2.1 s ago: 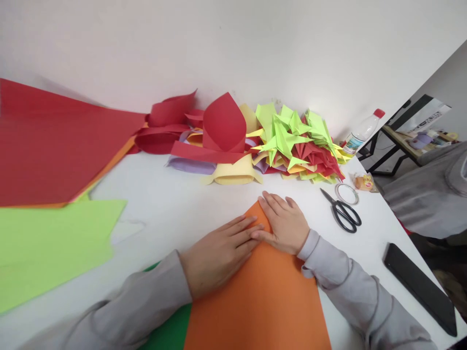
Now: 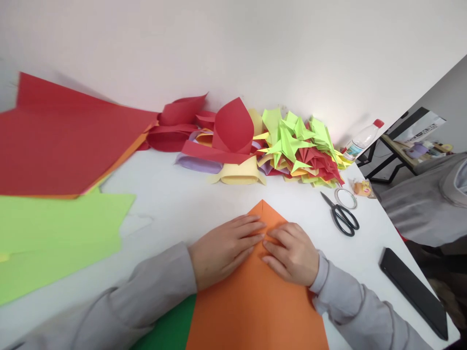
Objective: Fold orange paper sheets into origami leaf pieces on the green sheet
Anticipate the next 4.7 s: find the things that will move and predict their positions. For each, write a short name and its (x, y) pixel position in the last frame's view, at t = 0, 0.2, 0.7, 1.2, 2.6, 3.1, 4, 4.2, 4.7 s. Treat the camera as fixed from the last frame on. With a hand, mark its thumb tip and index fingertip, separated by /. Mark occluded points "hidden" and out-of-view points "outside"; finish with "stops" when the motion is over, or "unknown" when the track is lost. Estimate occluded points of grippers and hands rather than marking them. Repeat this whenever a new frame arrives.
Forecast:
left hand: (248, 243)/(264, 242) (248, 244)/(264, 242) (249, 236)/(265, 233) (252, 239)/(261, 213) (224, 248)/(239, 245) (218, 255)/(230, 252) (258, 222)/(264, 217) (262, 220)/(267, 210) (262, 221)/(270, 207)
right hand: (264, 258)/(263, 247) (261, 259)/(261, 246) (257, 260)/(261, 248) (253, 263)/(259, 247) (254, 256)/(263, 251) (255, 253)/(264, 247) (269, 233)/(266, 229) (276, 208)/(272, 203) (273, 209)/(269, 201)

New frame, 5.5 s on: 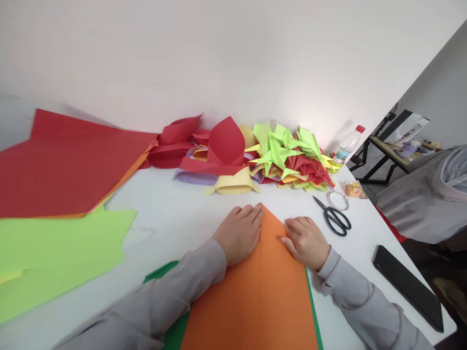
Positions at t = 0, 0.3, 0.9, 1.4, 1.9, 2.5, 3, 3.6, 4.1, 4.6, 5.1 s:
orange paper sheet with folded pointed tip: (255, 295) (255, 296) (256, 291) (256, 296) (254, 295) (254, 297) (253, 294) (255, 288) (263, 301) (259, 305) (246, 289)
left hand: (259, 228)/(264, 212) (259, 227)/(264, 211) (260, 227)/(263, 214) (252, 228)/(257, 219) (229, 238)/(224, 251) (206, 234)/(190, 264) (236, 241)/(233, 236) (257, 228)/(235, 228) (259, 212)/(255, 220) (255, 217)/(251, 223) (233, 200)/(227, 203)
right hand: (280, 237)/(285, 233) (298, 246)/(294, 242) (266, 207)/(261, 204) (264, 211)/(262, 208) (267, 212)/(262, 209) (268, 213)/(262, 209) (269, 210)/(262, 200) (265, 205)/(263, 211) (257, 218)/(260, 224) (260, 224)/(262, 227) (282, 219)/(283, 224)

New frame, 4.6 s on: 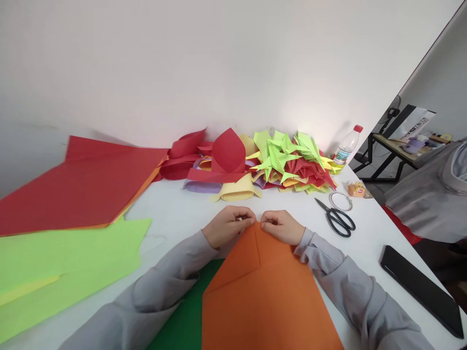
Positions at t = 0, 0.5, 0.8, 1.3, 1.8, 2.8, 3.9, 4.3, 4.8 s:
orange paper sheet with folded pointed tip: (263, 306) (251, 291) (254, 302) (256, 311) (260, 317) (265, 311) (271, 287) (270, 285) (263, 304)
left hand: (257, 221)/(253, 227) (236, 206)/(231, 209) (245, 213)/(240, 216) (258, 233)/(255, 237) (253, 229)/(249, 236) (265, 227)/(262, 233) (241, 233)/(240, 240) (232, 239)/(230, 246) (269, 229)/(247, 237)
right hand: (263, 227)/(264, 231) (284, 222)/(285, 227) (279, 215)/(280, 218) (263, 234)/(265, 240) (267, 242)/(270, 246) (263, 224)/(265, 226) (286, 198)/(288, 200) (287, 197)/(290, 199) (259, 220)/(263, 223)

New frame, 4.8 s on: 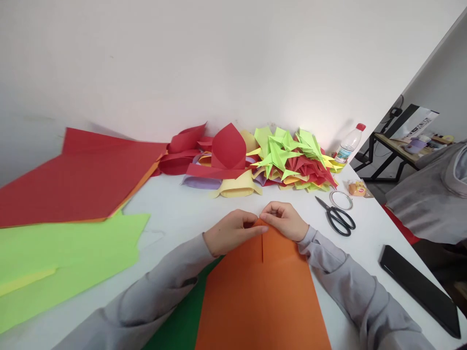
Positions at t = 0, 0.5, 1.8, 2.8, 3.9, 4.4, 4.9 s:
orange paper sheet with folded pointed tip: (261, 301) (260, 303) (257, 303) (247, 282) (259, 300) (262, 301) (262, 304)
left hand: (269, 227)/(247, 234) (268, 225)/(250, 235) (258, 215)/(255, 223) (239, 195)/(234, 200) (264, 214)/(261, 221) (262, 217)/(261, 224) (265, 221)/(265, 228)
right hand: (259, 217)/(262, 220) (258, 219)/(263, 221) (263, 223)/(265, 226) (272, 213)/(271, 210) (260, 221)/(263, 225) (262, 218)/(264, 222) (264, 219)/(265, 221)

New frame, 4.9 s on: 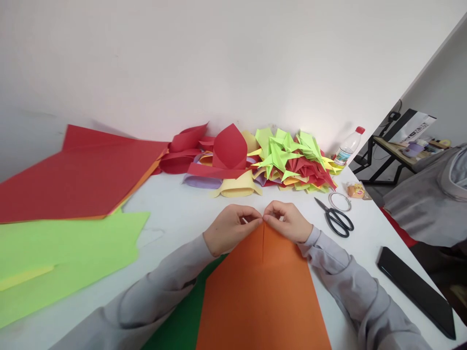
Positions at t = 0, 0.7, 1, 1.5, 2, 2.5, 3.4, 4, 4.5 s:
orange paper sheet with folded pointed tip: (260, 303) (269, 286) (269, 287) (269, 298) (264, 291) (264, 292) (259, 288) (259, 293) (251, 296)
left hand: (265, 221)/(264, 228) (247, 226)/(247, 236) (232, 235)/(235, 245) (258, 225)/(254, 228) (248, 217)/(254, 212) (259, 233)/(261, 219) (257, 232)/(258, 214) (257, 231)/(258, 215) (258, 231)/(262, 215)
right hand: (263, 219)/(265, 221) (282, 197)/(284, 200) (283, 198)/(285, 201) (266, 210)/(267, 212) (272, 221)/(276, 222) (280, 231)/(285, 229) (273, 289)/(264, 246) (270, 300)/(262, 242) (263, 302)/(260, 244)

